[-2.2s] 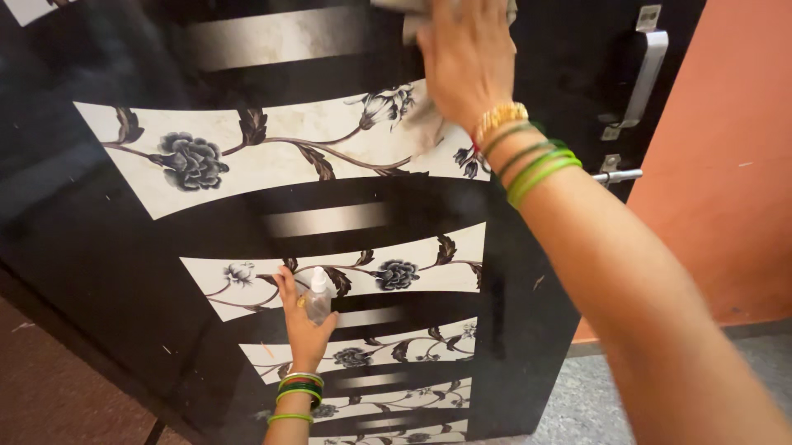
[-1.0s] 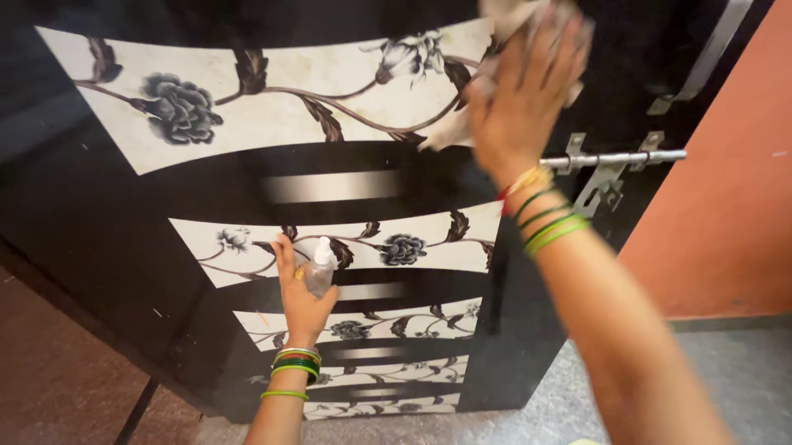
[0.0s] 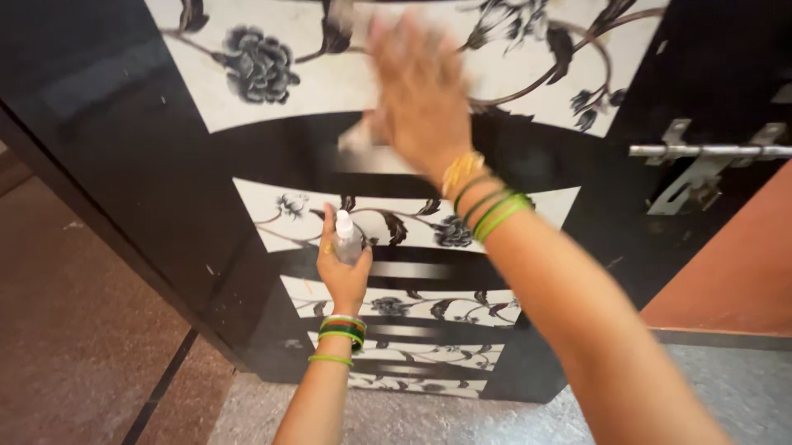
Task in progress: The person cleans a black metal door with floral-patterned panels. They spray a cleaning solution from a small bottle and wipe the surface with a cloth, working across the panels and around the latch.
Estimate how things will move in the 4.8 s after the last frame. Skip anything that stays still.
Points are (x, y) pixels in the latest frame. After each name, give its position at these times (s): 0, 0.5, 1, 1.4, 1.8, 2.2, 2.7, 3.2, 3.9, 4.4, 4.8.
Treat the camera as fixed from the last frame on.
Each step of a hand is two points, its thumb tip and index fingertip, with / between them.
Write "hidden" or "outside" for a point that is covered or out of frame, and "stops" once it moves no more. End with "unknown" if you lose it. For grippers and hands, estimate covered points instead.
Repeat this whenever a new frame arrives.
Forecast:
beige cleaning cloth: (377, 87) (440, 261) (511, 66) (483, 284) (561, 130) (521, 253) (567, 253) (550, 250) (609, 245) (477, 267) (668, 266)
left hand: (369, 249)/(330, 206) (366, 255)/(334, 207) stops
right hand: (380, 109)/(385, 45) (454, 264)/(426, 260) (530, 99)/(527, 85) (503, 286)/(488, 278) (571, 151)/(551, 135) (531, 266)/(513, 247) (540, 277)/(553, 262) (566, 266)/(568, 255) (617, 258)/(631, 233) (496, 287)/(495, 263) (665, 272)/(680, 255)

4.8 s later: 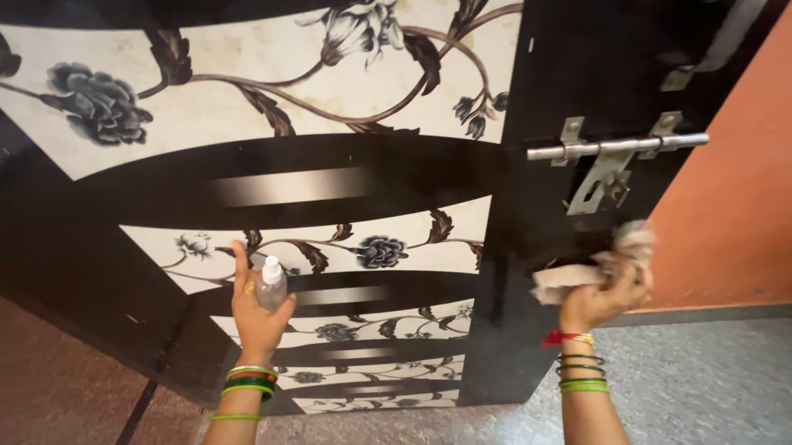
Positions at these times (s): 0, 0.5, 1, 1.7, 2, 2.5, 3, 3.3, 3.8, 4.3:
small clear spray bottle: (272, 287) (268, 287) (273, 289) (280, 287) (271, 284) (278, 284) (275, 283) (282, 281) (286, 284) (291, 283)
beige cleaning cloth: (600, 266) (407, 312) (483, 285) (537, 276) (459, 271) (613, 243) (472, 256) (419, 304) (493, 246) (412, 270)
left hand: (291, 295)/(238, 243) (290, 298)/(243, 249) (293, 297)/(241, 248) (297, 295)/(283, 279) (293, 293)/(279, 277) (296, 293)/(282, 277) (294, 294)/(243, 250) (298, 292)/(284, 280) (297, 291)/(285, 277) (300, 292)/(288, 274)
right hand: (598, 272)/(610, 253) (434, 325)/(418, 305) (467, 315)/(478, 289) (530, 295)/(550, 265) (468, 295)/(463, 274) (544, 283)/(578, 246) (471, 279)/(484, 252) (442, 323)/(433, 293) (465, 275)/(478, 253) (423, 279)/(419, 271)

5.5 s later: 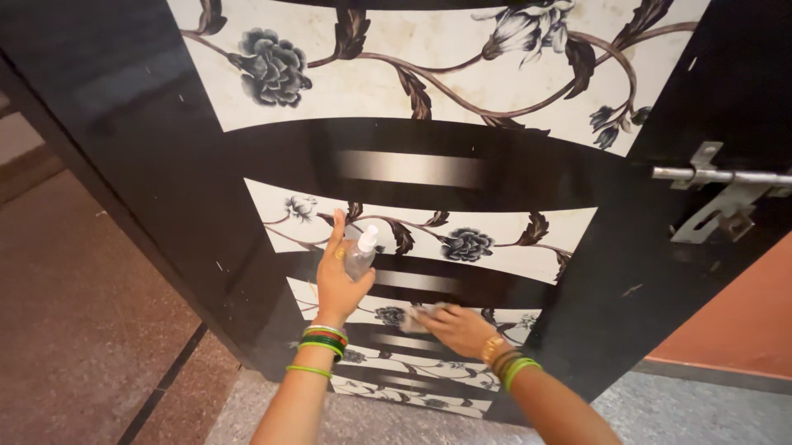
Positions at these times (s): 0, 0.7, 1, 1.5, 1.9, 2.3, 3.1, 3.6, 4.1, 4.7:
small clear spray bottle: (360, 255) (356, 257) (353, 257) (354, 258) (354, 257) (355, 257) (358, 258) (364, 256) (365, 254) (464, 291)
beige cleaning cloth: (423, 316) (536, 253) (481, 312) (487, 288) (643, 269) (607, 262) (468, 297) (633, 268) (492, 277) (496, 281)
left hand: (370, 269)/(356, 234) (368, 271)/(357, 233) (366, 269)/(354, 231) (367, 272)/(353, 237) (365, 271)/(350, 225) (365, 271)/(344, 226) (368, 272)/(358, 250) (368, 268)/(360, 248) (370, 266)/(362, 247) (491, 308)/(488, 272)
right hand: (441, 331)/(421, 314) (541, 272)/(535, 258) (511, 325)/(493, 309) (502, 311)/(493, 292) (629, 292)/(652, 275) (571, 288)/(600, 267) (496, 308)/(488, 289) (617, 277)/(660, 261) (501, 301)/(497, 274) (507, 293)/(510, 274)

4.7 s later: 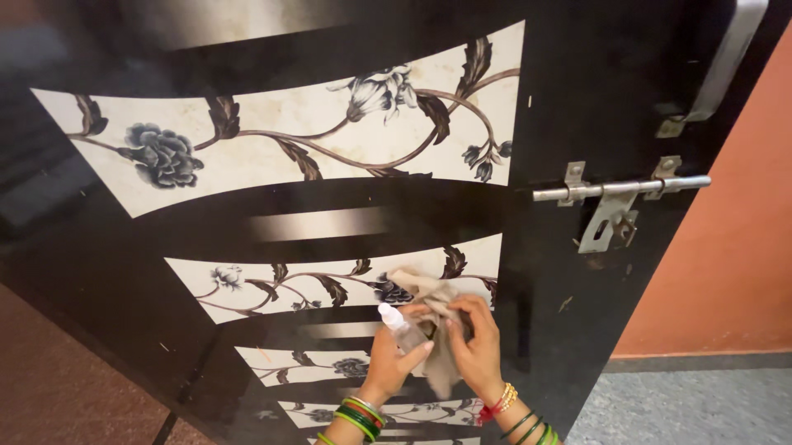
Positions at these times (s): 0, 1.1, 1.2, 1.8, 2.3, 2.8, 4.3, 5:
small clear spray bottle: (405, 331) (518, 295) (517, 295) (507, 316) stops
beige cleaning cloth: (436, 316) (287, 267) (356, 269) (257, 303) (272, 325) (412, 336) (415, 289) (247, 255)
left hand: (432, 344)/(427, 309) (357, 298)/(311, 269) (407, 316)/(375, 276) (313, 303)/(263, 290) (302, 328)/(269, 317) (429, 367)/(409, 331) (426, 336)/(419, 298) (328, 288)/(279, 258)
right hand: (448, 326)/(449, 307) (525, 287)/(517, 282) (526, 290)/(518, 286) (521, 307)/(509, 302) (516, 310)/(504, 306) (510, 309)/(498, 307) (493, 320)/(516, 308) (488, 320)/(511, 310)

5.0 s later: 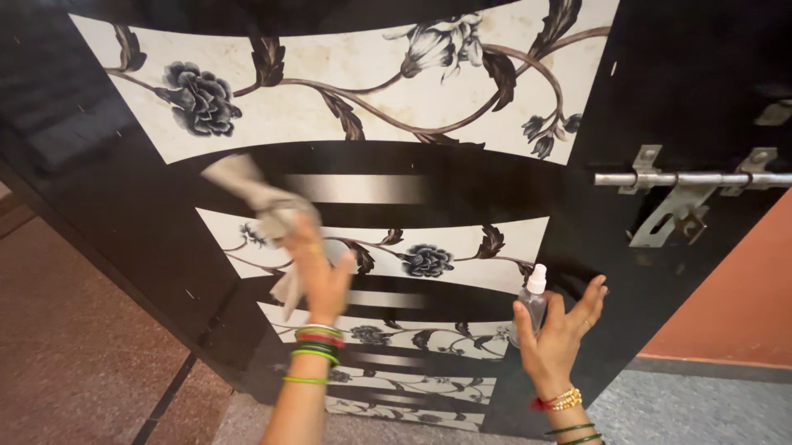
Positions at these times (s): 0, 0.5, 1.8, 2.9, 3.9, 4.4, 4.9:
small clear spray bottle: (530, 307) (527, 311) (523, 307) (530, 307) (571, 314) (571, 318) (563, 313)
beige cleaning cloth: (275, 216) (329, 233) (255, 207) (454, 146) (372, 258) (403, 271) (380, 275)
left hand: (353, 257)/(306, 222) (360, 263)/(330, 228) (329, 244)/(272, 206) (475, 180)/(443, 110) (377, 278)/(381, 251) (374, 246)/(367, 235) (357, 259)/(344, 256)
right hand: (516, 307)/(541, 298) (514, 309)/(538, 299) (509, 309)/(534, 300) (520, 308)/(550, 296) (572, 308)/(593, 294) (571, 310)/(584, 306) (562, 308)/(578, 303)

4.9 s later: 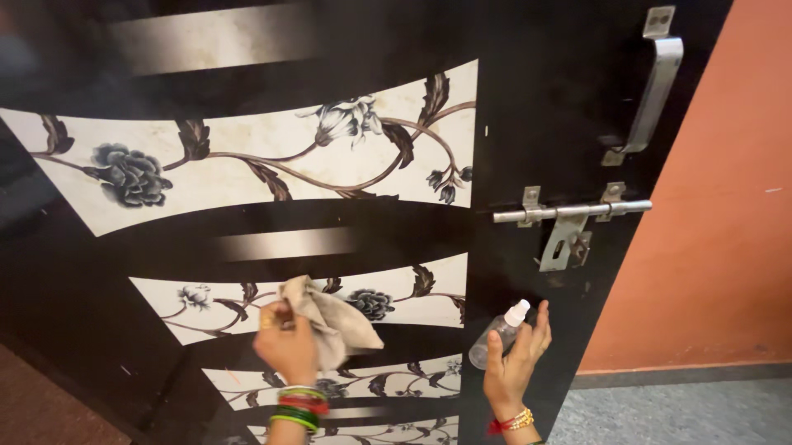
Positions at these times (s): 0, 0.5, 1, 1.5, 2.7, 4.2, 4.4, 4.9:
small clear spray bottle: (496, 336) (495, 335) (502, 338) (492, 336) (487, 335) (484, 338) (484, 337) (477, 334)
beige cleaning cloth: (328, 321) (277, 274) (464, 228) (458, 249) (274, 189) (270, 192) (200, 226) (262, 325)
left hand: (304, 309)/(291, 306) (319, 285)/(278, 266) (477, 272)/(475, 219) (452, 298)/(462, 272) (280, 209)/(280, 159) (281, 220)/(274, 176) (215, 239)/(194, 208) (276, 330)/(225, 322)
right hand: (493, 331)/(509, 325) (490, 332)/(506, 326) (501, 333)/(512, 325) (487, 332)/(502, 324) (477, 337)/(494, 327) (474, 340)/(493, 332) (474, 340)/(491, 332) (466, 336)/(487, 327)

